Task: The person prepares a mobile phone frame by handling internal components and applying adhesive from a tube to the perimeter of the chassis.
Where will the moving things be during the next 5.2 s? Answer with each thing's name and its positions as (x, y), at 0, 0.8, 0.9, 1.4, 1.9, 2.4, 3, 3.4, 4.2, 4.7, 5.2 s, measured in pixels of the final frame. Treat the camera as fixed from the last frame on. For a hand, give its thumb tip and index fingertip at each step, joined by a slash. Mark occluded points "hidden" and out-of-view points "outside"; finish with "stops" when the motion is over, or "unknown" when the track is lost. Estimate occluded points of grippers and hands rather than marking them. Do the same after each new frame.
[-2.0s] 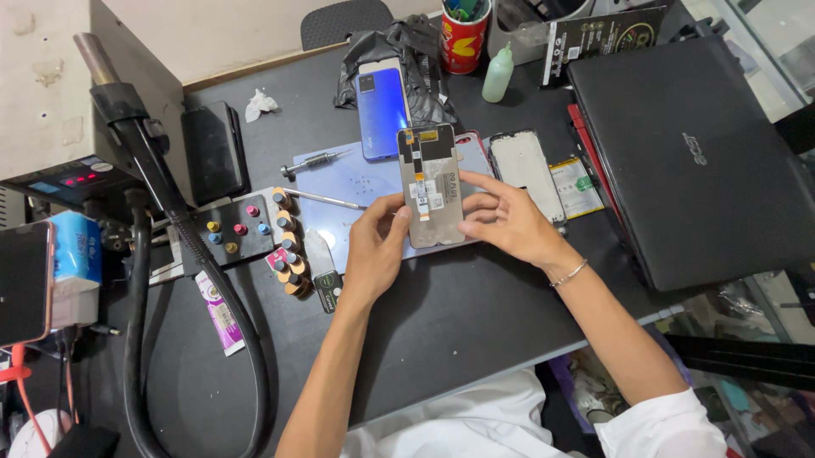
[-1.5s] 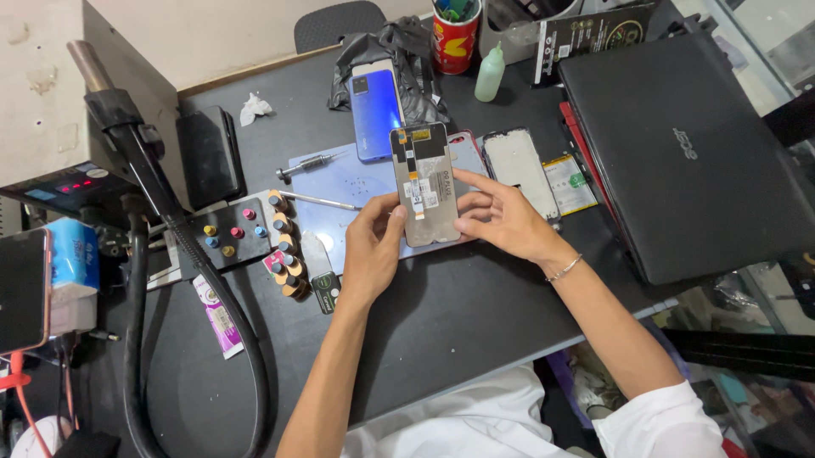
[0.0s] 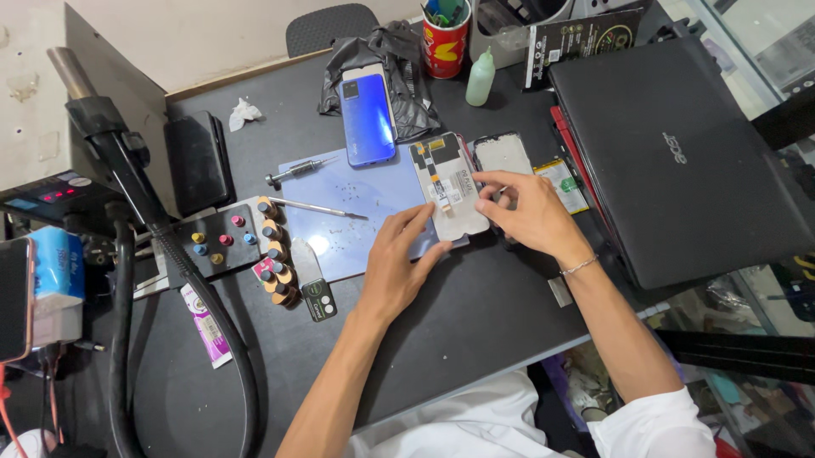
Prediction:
phone display panel with flex cable: (450, 187) (435, 190) (433, 188) (420, 185) (419, 187) (422, 182) (383, 174) (378, 174) (392, 180) (428, 196) (435, 197)
phone frame with white inner plate: (503, 162) (503, 162) (503, 162) (503, 162) (507, 184) (513, 175) (505, 169) (447, 187) (444, 193) (454, 183) (455, 179)
left hand: (448, 247)/(431, 204) (420, 235)/(427, 205) (417, 236)/(423, 205) (395, 221)/(398, 198) (399, 224)/(401, 201) (403, 218)/(400, 189) (369, 207)/(361, 183) (366, 209)/(357, 183) (375, 214)/(368, 188) (411, 236)/(412, 209) (416, 231)/(416, 211)
right hand: (481, 206)/(476, 178) (472, 218)/(459, 186) (473, 225)/(460, 182) (471, 220)/(452, 179) (505, 234)/(522, 142) (498, 219)/(535, 152) (492, 207)/(533, 141) (447, 231)/(477, 162) (443, 229)/(465, 180) (466, 207)/(470, 186) (469, 211)/(466, 187)

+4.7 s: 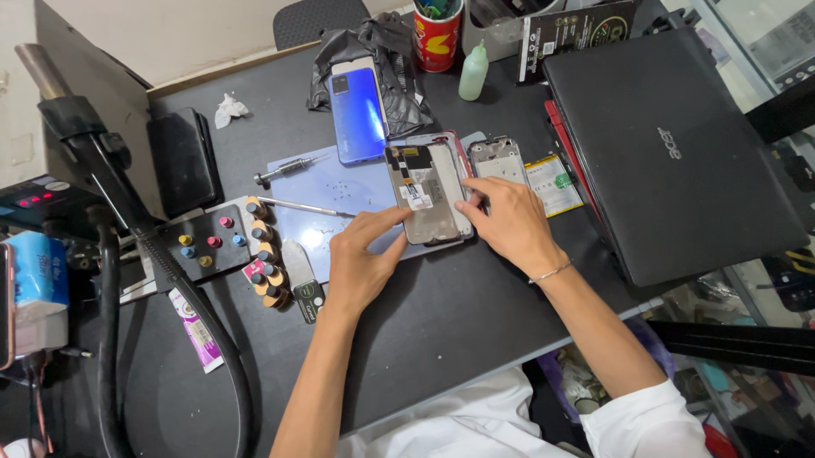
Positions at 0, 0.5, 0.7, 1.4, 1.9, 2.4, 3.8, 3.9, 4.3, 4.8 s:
phone display panel with flex cable: (422, 195) (430, 195) (428, 201) (414, 206) (422, 203) (454, 192) (428, 169) stops
phone frame with white inner plate: (448, 182) (449, 178) (445, 182) (433, 187) (437, 186) (461, 175) (454, 150) stops
gray metal phone midframe with black rim: (500, 168) (500, 168) (500, 168) (500, 168) (501, 186) (513, 185) (435, 217) (429, 218) (430, 232) (432, 245)
left hand: (405, 235)/(405, 208) (410, 230)/(410, 209) (416, 228)/(402, 197) (402, 223)/(383, 189) (411, 222)/(392, 187) (459, 251)/(427, 176) (408, 216)/(403, 200) (402, 214)/(399, 199) (401, 222)/(401, 206) (407, 229)/(405, 214)
right hand: (461, 206)/(465, 183) (463, 209)/(461, 184) (462, 212)/(458, 186) (453, 224)/(448, 178) (479, 221)/(517, 143) (493, 217)/(528, 136) (424, 265)/(448, 155) (430, 256)/(447, 164) (448, 206)/(449, 177) (455, 203)/(443, 191)

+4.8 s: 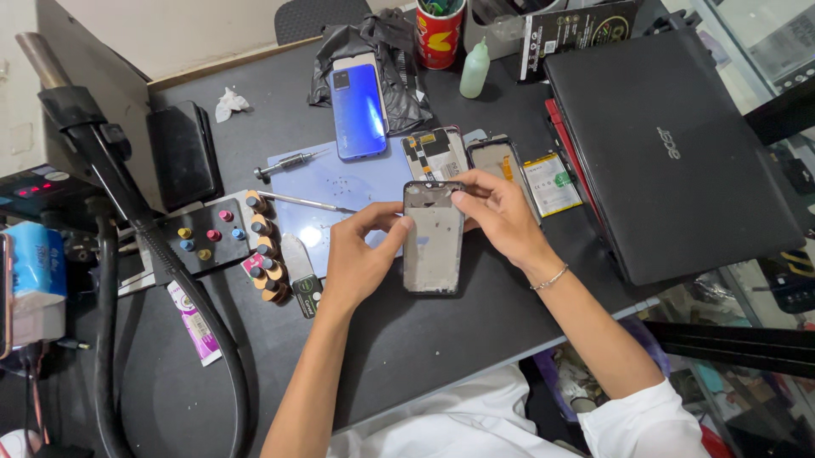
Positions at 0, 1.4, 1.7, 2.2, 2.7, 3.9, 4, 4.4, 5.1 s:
gray metal phone midframe with black rim: (433, 238) (420, 251) (419, 251) (419, 251) (420, 265) (422, 276) (422, 277) (424, 275) (417, 273)
left hand: (407, 224)/(406, 208) (406, 229)/(418, 201) (405, 230)/(415, 209) (402, 240)/(419, 215) (397, 223)/(396, 197) (399, 225)/(400, 220) (401, 227)/(397, 222) (401, 225)/(398, 218) (393, 216)/(391, 213)
right hand: (455, 197)/(444, 186) (437, 224)/(429, 204) (439, 222)/(428, 204) (441, 223)/(430, 199) (433, 230)/(427, 215) (426, 237)/(419, 222) (424, 240)/(419, 226) (425, 235)/(426, 222) (424, 239)/(417, 214)

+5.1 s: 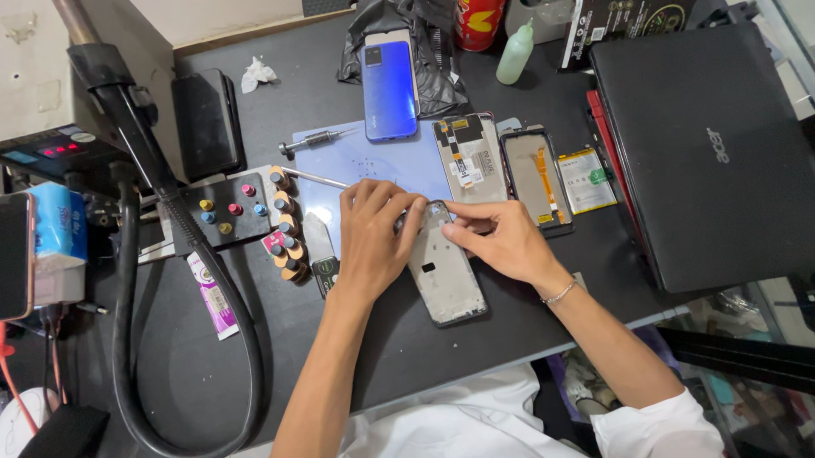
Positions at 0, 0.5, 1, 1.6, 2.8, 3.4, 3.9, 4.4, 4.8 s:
right hand: (449, 231)/(444, 205) (448, 234)/(441, 208) (449, 232)/(444, 206) (446, 235)/(440, 209) (446, 237)/(447, 216) (443, 244)/(443, 223) (445, 241)/(443, 223) (445, 239)/(444, 221) (447, 235)/(447, 216)

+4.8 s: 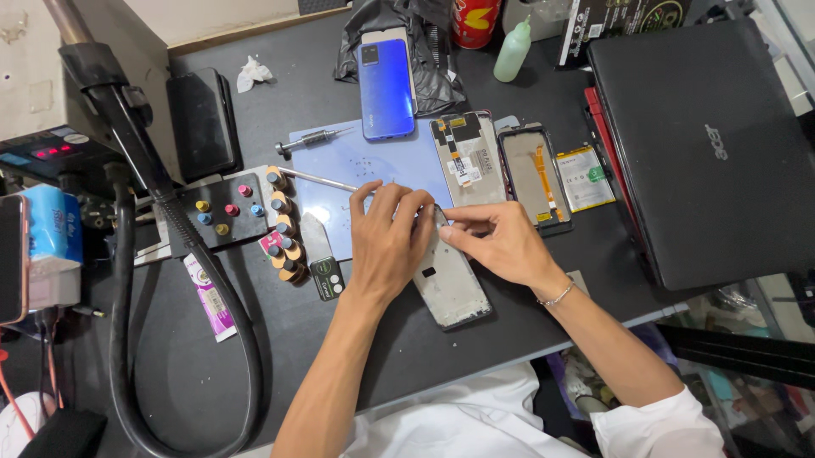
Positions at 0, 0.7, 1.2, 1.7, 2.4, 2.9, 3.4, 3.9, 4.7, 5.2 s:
gray metal phone midframe with black rim: (443, 268) (444, 267) (446, 245) (445, 239) (443, 240) (450, 221) (463, 200) (441, 176) (446, 174) (463, 153)
left hand: (429, 207)/(426, 201) (386, 190)/(389, 192) (368, 180)/(375, 175) (402, 203)/(402, 191) (398, 196)/(397, 195) (417, 203)/(409, 190) (424, 220)/(421, 216) (404, 195)/(400, 197) (410, 194)/(406, 192) (411, 208)/(413, 191)
right hand: (447, 233)/(447, 213) (451, 233)/(451, 212) (463, 213)/(461, 191) (464, 209)/(466, 187) (460, 214)/(461, 190) (474, 198)/(475, 172) (495, 175)/(493, 157) (464, 209)/(471, 160) (466, 205)/(474, 158) (482, 188)/(493, 146)

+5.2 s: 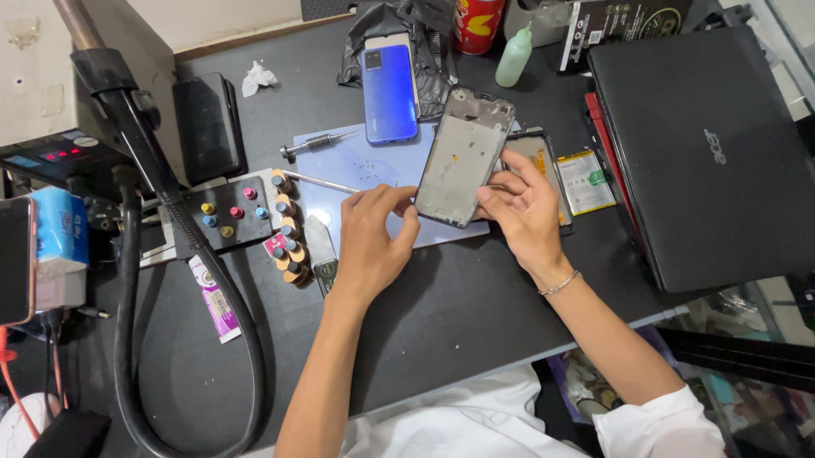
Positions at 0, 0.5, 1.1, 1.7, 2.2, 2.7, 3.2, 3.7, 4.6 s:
gray metal phone midframe with black rim: (463, 158) (477, 149) (470, 151) (460, 163) (458, 167) (451, 160) (453, 162) (448, 170) (440, 167)
left hand: (413, 211)/(414, 194) (419, 207)/(414, 201) (416, 206)/(413, 202) (420, 206)/(413, 197) (419, 208)/(412, 203) (414, 205)/(407, 203) (419, 206)/(412, 206) (427, 212)/(410, 177) (438, 233)/(418, 164)
right hand: (482, 192)/(493, 151) (489, 188)/(500, 158) (486, 189)/(495, 159) (481, 200)/(491, 168) (486, 192)/(480, 180) (469, 213)/(476, 164) (475, 199)/(477, 167) (476, 196)/(473, 182) (480, 198)/(479, 158)

